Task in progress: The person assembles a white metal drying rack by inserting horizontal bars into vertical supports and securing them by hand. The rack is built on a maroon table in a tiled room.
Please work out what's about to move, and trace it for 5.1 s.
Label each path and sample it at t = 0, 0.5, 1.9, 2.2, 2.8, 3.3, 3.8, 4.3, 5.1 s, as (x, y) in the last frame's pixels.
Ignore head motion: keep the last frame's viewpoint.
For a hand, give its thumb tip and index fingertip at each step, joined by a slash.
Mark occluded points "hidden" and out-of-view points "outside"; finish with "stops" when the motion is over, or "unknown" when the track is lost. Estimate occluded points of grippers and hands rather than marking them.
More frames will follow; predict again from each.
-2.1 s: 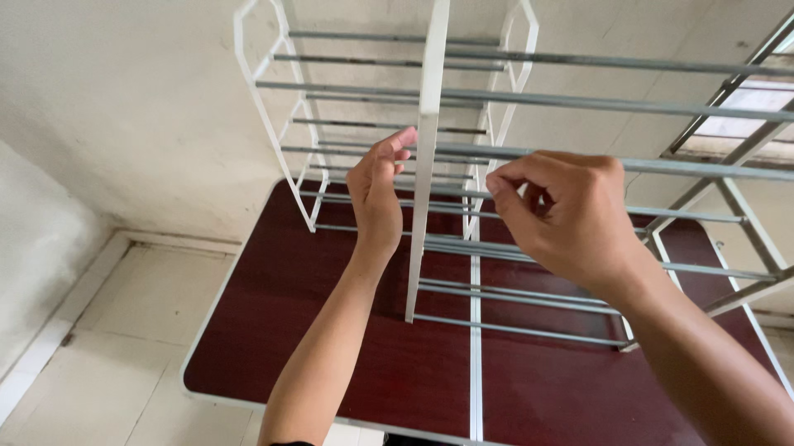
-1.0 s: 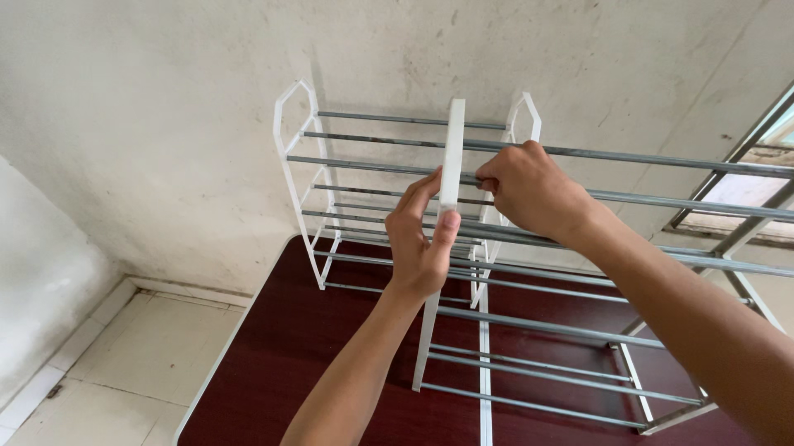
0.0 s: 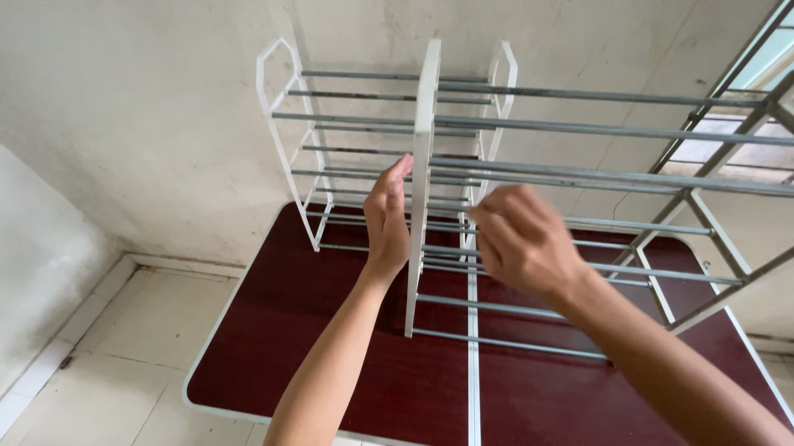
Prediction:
white rack with grey metal bars: (571, 198) (570, 205) (549, 225) (549, 225) (543, 221) (548, 223) (543, 225) (543, 225) (545, 238)
left hand: (394, 185)/(410, 157) (416, 209)/(416, 223) (411, 241)/(419, 231) (421, 264)/(415, 251) (426, 265)/(428, 260) (427, 263)/(432, 263) (416, 273)/(423, 265) (418, 304)/(414, 292) (420, 315)/(423, 304)
right hand: (482, 215)/(472, 214) (455, 212)/(452, 208) (472, 280)/(459, 281) (458, 280)/(456, 273) (458, 269)/(441, 264) (460, 269)/(442, 266) (461, 289)/(453, 283) (452, 306)/(449, 296) (447, 310)/(442, 309)

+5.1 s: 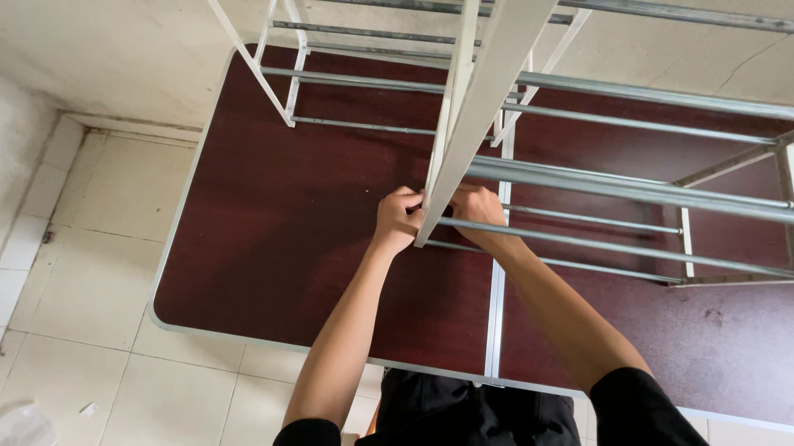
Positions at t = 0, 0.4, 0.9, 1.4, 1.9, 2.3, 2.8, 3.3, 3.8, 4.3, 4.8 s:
white rack with grey metal bars: (620, 111) (622, 112) (642, 96) (642, 96) (642, 96) (642, 96) (642, 96) (609, 88) (620, 89) (612, 95) (617, 89)
left hand: (421, 208)/(426, 192) (424, 207)/(427, 191) (409, 229)/(416, 229) (577, 253)/(578, 247) (656, 242)/(658, 232) (636, 237)/(642, 234) (674, 220)/(661, 211) (703, 183)/(698, 180) (714, 176)/(692, 175) (716, 182)/(695, 176) (721, 178)/(701, 179)
right hand: (455, 201)/(449, 199) (455, 199)/(446, 198) (491, 221)/(488, 205) (599, 269)/(588, 250) (767, 266)/(769, 250) outside (782, 205)/(780, 180) (745, 186)/(742, 177) (761, 187)/(747, 188) (751, 186)/(738, 185) (747, 187)/(736, 190)

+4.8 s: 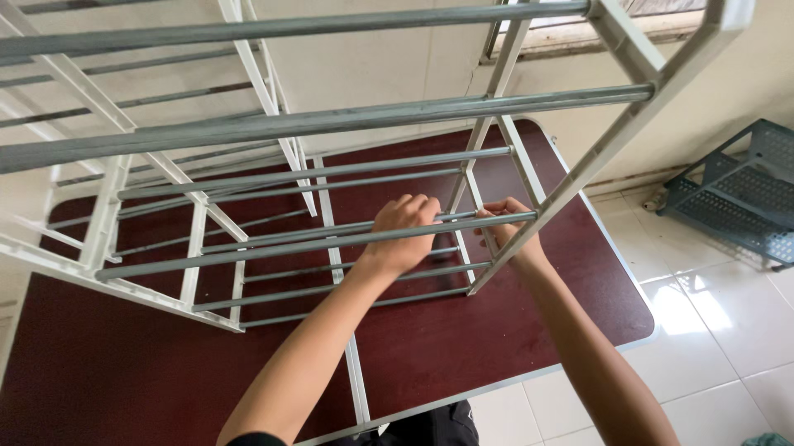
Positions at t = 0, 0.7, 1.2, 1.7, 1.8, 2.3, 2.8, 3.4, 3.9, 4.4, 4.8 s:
white rack with grey metal bars: (335, 173) (317, 173) (321, 166) (320, 166) (321, 170) (321, 165) (332, 171) (335, 178) (326, 173) (309, 162) (297, 153)
left hand: (442, 215)/(433, 219) (460, 192)/(450, 185) (434, 163)/(421, 161) (432, 164)/(421, 169) (432, 165)/(422, 170) (440, 158)/(422, 158) (413, 120)/(407, 117) (416, 118)/(407, 131) (430, 114)/(417, 111) (499, 211)/(464, 209) (502, 118)/(476, 116)
right hand: (482, 209)/(482, 212) (523, 149)/(512, 151) (517, 138)/(520, 147) (513, 143)/(517, 149) (512, 143)/(516, 148) (508, 137)/(509, 124) (497, 127)/(505, 113) (496, 126)/(504, 113) (499, 115)/(502, 107) (620, 41)/(599, 28) (607, 8)/(593, 18)

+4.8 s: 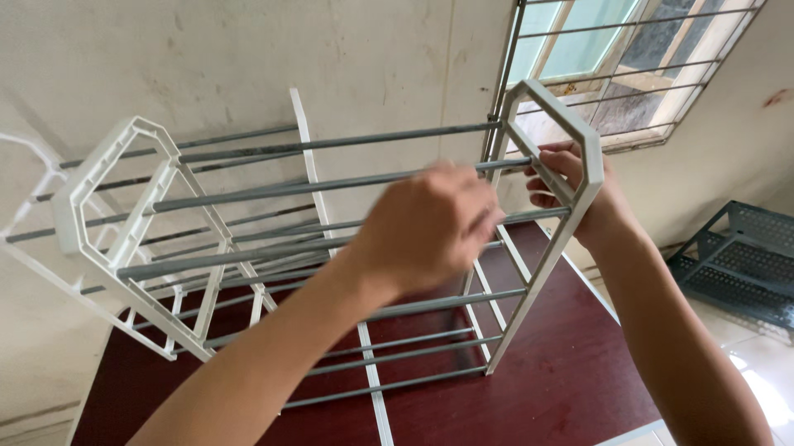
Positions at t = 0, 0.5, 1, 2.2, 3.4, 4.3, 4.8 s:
white rack with grey metal bars: (354, 254) (358, 260) (359, 265) (353, 269) (353, 269) (354, 290) (361, 287)
left hand: (494, 221)/(478, 221) (431, 182)/(428, 182) (427, 180)/(429, 188) (341, 350)/(325, 275) (331, 332)/(316, 279) (273, 394)/(262, 381) (274, 392)/(270, 391)
right hand: (550, 151)/(544, 155) (543, 151)/(541, 190) (536, 156)/(539, 188) (389, 338)/(376, 266) (416, 305)/(400, 264) (293, 384)/(294, 371) (297, 380)/(301, 376)

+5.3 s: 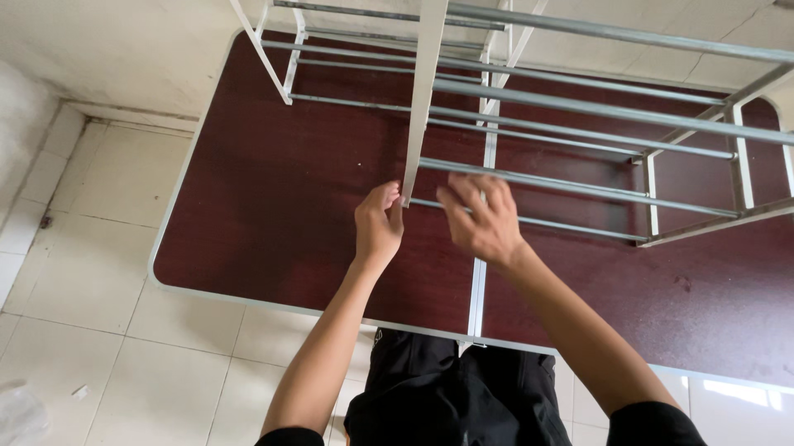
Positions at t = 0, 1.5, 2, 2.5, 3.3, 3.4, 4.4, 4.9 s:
white rack with grey metal bars: (583, 93) (586, 86) (593, 89) (594, 93) (601, 81) (605, 78) (586, 64) (586, 64)
left hand: (399, 193)/(397, 182) (402, 220)/(397, 191) (402, 220)/(397, 191) (391, 209)/(400, 197) (411, 171)/(412, 160) (411, 170)/(413, 159) (391, 167)/(395, 161) (463, 189)/(464, 180)
right hand: (451, 197)/(441, 189) (424, 200)/(423, 201) (427, 200)/(422, 205) (426, 204)/(426, 204) (443, 172)/(436, 172) (445, 174)/(437, 173) (440, 190)/(437, 168) (472, 222)/(466, 207)

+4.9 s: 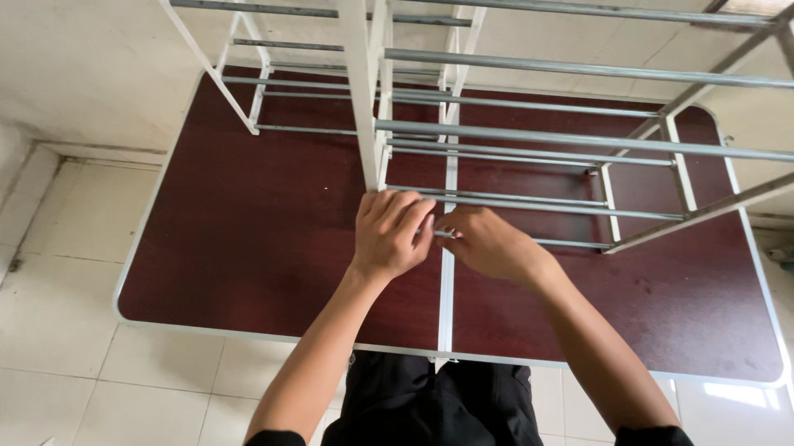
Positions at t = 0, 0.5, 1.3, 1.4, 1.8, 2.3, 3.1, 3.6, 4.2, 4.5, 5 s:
white rack with grey metal bars: (533, 93) (546, 93) (501, 88) (500, 88) (506, 83) (496, 88) (494, 85) (491, 81) (480, 87) (481, 93) (481, 94)
left hand: (427, 213)/(426, 205) (473, 207)/(469, 197) (429, 205)/(424, 201) (445, 205)/(439, 198) (550, 208)/(550, 198) (590, 212)/(573, 205) (601, 218)/(581, 203) (577, 165)/(573, 145) (565, 146)/(562, 151) (574, 148)/(562, 151) (563, 154)/(560, 154)
right hand: (439, 244)/(433, 230) (528, 218)/(529, 203) (493, 213)/(495, 201) (504, 214)/(506, 200) (648, 209)/(653, 204) (645, 216)/(668, 192) (644, 220)/(662, 199) (659, 173)/(655, 159) (643, 147)/(623, 148) (646, 145)/(621, 139) (645, 148)/(621, 140)

